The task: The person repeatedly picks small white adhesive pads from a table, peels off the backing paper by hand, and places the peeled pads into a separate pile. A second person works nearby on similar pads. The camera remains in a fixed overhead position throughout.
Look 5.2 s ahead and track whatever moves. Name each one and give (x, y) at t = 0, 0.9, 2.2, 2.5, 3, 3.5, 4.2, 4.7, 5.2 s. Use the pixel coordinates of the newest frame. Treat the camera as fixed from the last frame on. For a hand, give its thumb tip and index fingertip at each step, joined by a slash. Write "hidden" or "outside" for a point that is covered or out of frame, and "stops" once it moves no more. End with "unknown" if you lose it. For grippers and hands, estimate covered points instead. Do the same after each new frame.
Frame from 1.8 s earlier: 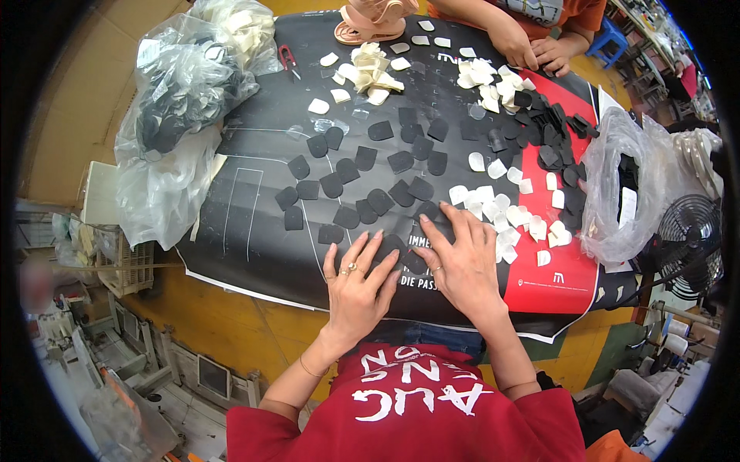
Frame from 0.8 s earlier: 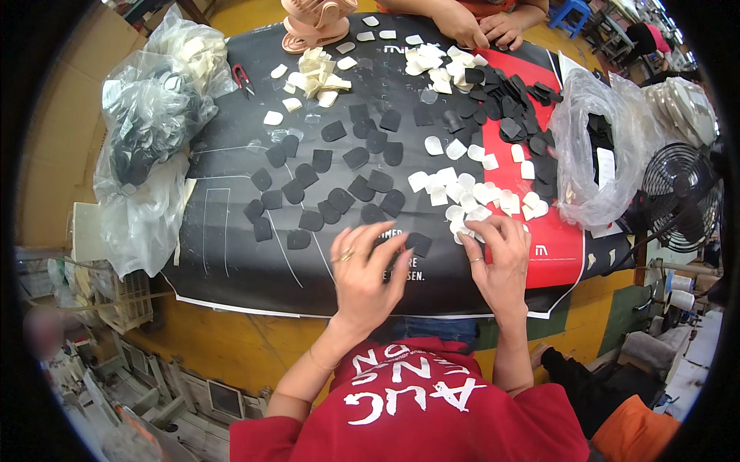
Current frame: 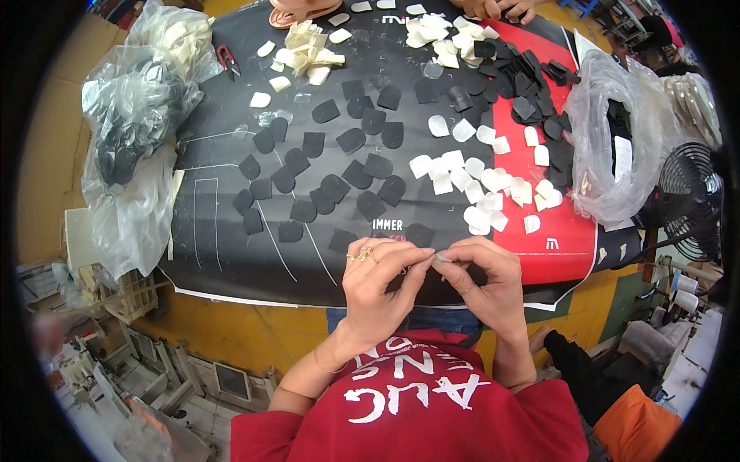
white adhesive pad: (437, 256) (434, 223) stops
white adhesive pad: hidden hidden hidden hidden hidden hidden (448, 197) (439, 237) (438, 259)
left hand: (427, 260)/(427, 250) (414, 249)/(414, 231) (414, 250)/(419, 232) (412, 252)/(418, 231) (409, 253)/(417, 232) (403, 251)/(415, 227) (412, 256)/(416, 231) (419, 254)/(420, 243) (412, 273)/(435, 266)
right hand: (439, 270)/(445, 246) (442, 222)/(442, 215) (436, 223)/(438, 213) (436, 224)/(450, 193) (444, 224)/(455, 200) (431, 247)/(450, 213) (459, 206)/(464, 199) (459, 248)/(457, 243) (461, 265)/(447, 268)

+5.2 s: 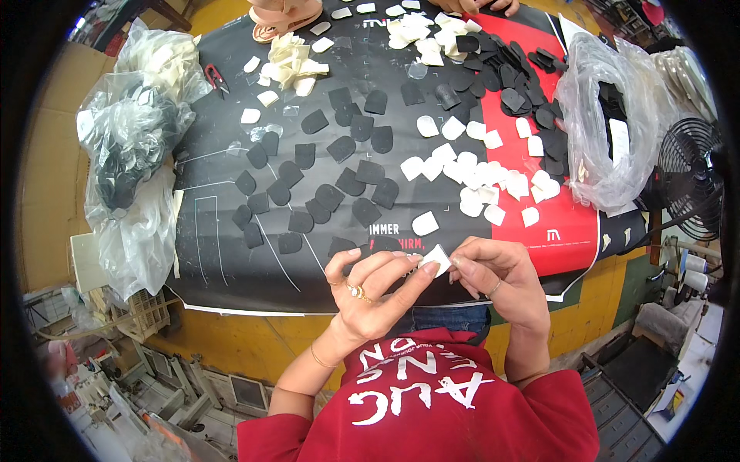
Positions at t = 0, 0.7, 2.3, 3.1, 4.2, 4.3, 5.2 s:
white adhesive pad: (424, 223) (424, 223) (424, 223) (431, 222) (211, 231) stops
white adhesive pad: (436, 260) (439, 256) (530, 212) (485, 231) (359, 267) (379, 236) (458, 237)
left hand: (412, 275)/(433, 267) (413, 270)/(430, 262) (385, 252)/(383, 238) (432, 248)/(429, 226) (307, 227)/(258, 194) (336, 216)/(285, 178) (405, 264)/(392, 252)
right hand: (458, 264)/(445, 268) (461, 265)/(450, 265) (528, 220)/(531, 223) (488, 233)/(481, 227) (361, 263)/(353, 266) (379, 234)/(370, 238) (458, 238)/(458, 213)

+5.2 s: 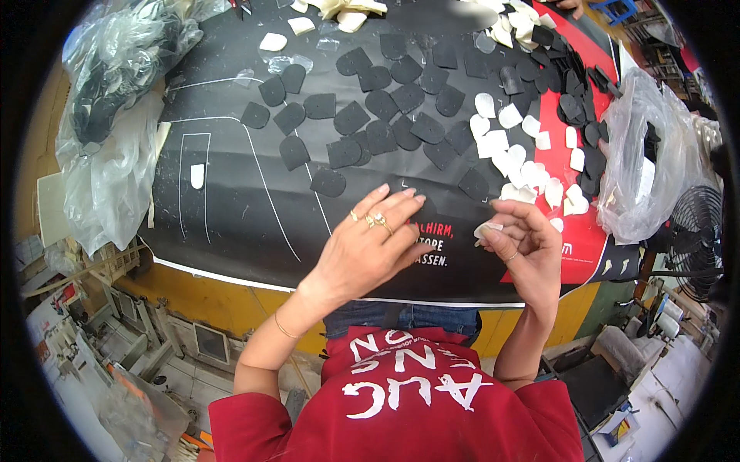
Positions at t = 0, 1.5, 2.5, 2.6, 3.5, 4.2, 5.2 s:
white adhesive pad: (487, 232) (430, 209) (418, 207) (418, 206) (422, 205) (248, 190) (248, 190)
white adhesive pad: hidden hidden hidden hidden hidden (524, 197) (502, 214)
left hand: (421, 247)/(412, 232) (404, 240)/(411, 220) (406, 240)/(414, 223) (406, 239)/(414, 222) (407, 239)/(413, 217) (263, 225)/(239, 203) (435, 241)/(439, 218)
right hand: (488, 233)/(491, 206) (438, 213)/(435, 202) (431, 204)/(435, 201) (430, 203)/(435, 200) (437, 196)/(452, 194) (515, 207)/(530, 191) (510, 224)/(517, 220)

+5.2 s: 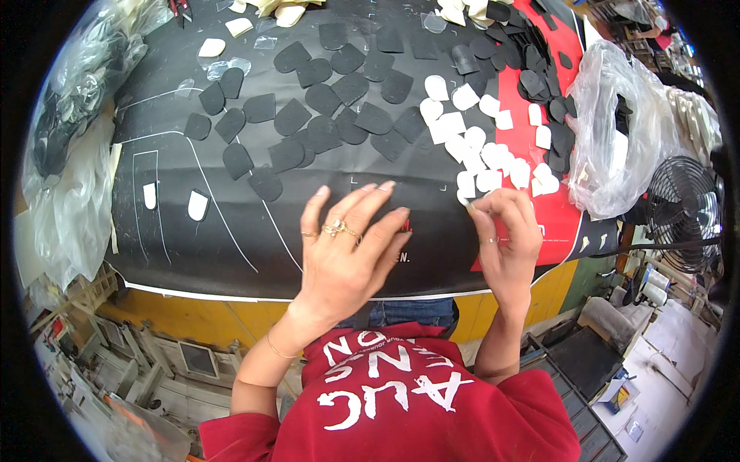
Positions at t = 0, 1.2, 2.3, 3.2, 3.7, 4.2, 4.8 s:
white adhesive pad: (466, 201) (412, 219) (386, 225) (389, 217) (385, 228) (185, 210) (184, 211)
left hand: (396, 237)/(396, 213) (384, 246)/(391, 217) (374, 258)/(378, 238) (382, 259)/(380, 229) (369, 259)/(372, 239) (211, 232)/(189, 217) (379, 257)/(385, 236)
right hand: (476, 210)/(482, 206) (421, 219)/(420, 205) (403, 220)/(404, 213) (397, 220)/(407, 194) (413, 196)/(422, 188) (404, 219)/(410, 212) (493, 207)/(504, 198)

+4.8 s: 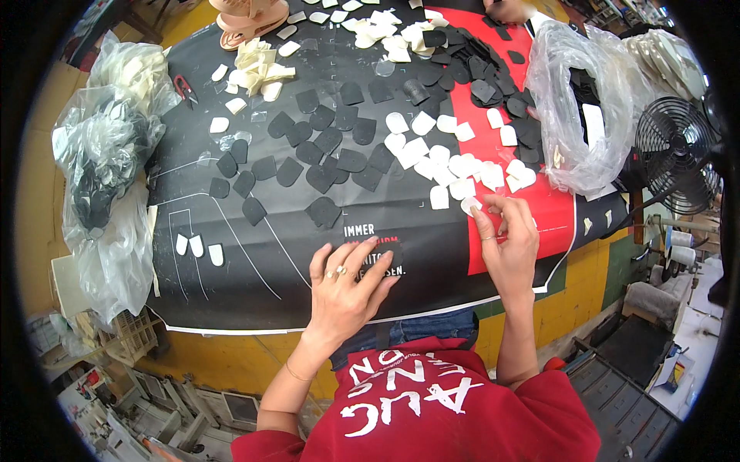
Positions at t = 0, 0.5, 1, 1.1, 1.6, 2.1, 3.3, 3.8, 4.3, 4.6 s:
white adhesive pad: (471, 206) (449, 232) (398, 276) (399, 279) (400, 240) (379, 233) stops
black rounded pad: (383, 252) (394, 238) (389, 232) (388, 230) (383, 223) (384, 225) hidden hidden hidden hidden
left hand: (385, 278)/(385, 257) (394, 270)/(393, 250) (399, 282)/(395, 267) (394, 277)/(391, 269) (390, 266)/(385, 245) (382, 271)/(379, 249) (382, 271)/(380, 246) (382, 272)/(381, 244) (380, 268)/(380, 243) (373, 274)/(374, 250)
right hand: (477, 212)/(487, 202) (455, 232)/(462, 227) (410, 278)/(405, 247) (407, 282)/(402, 247) (411, 242)/(408, 234) (392, 229)/(390, 223) (390, 228)/(391, 222) (386, 232)/(396, 226) (384, 219)/(398, 212) (390, 200)/(401, 198)

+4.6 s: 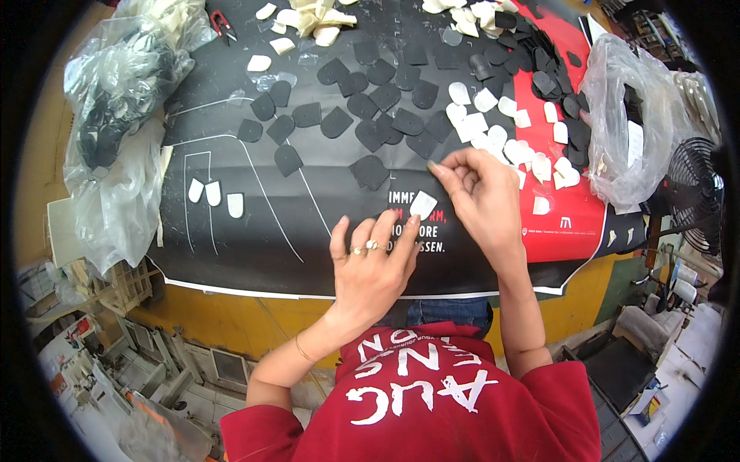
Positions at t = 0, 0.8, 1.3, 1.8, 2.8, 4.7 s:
white adhesive pad: (423, 206) (257, 199) stops
white adhesive pad: (541, 206) (541, 206) (541, 206) (537, 203) (517, 229) (432, 197)
black rounded pad: hidden (366, 169) (424, 195) stops
black rounded pad: (369, 172) (341, 178) (367, 174) (360, 195) stops
left hand: (403, 247)/(411, 222) (362, 206)/(351, 178) (369, 200)/(356, 177) (359, 226)/(361, 209) (487, 238)/(489, 222) (413, 234)/(417, 210)
right hand: (438, 172)/(449, 172) (388, 193)/(386, 172) (485, 218)/(495, 201) (535, 211)/(554, 187) (522, 245)/(564, 239) (435, 202)/(444, 163)

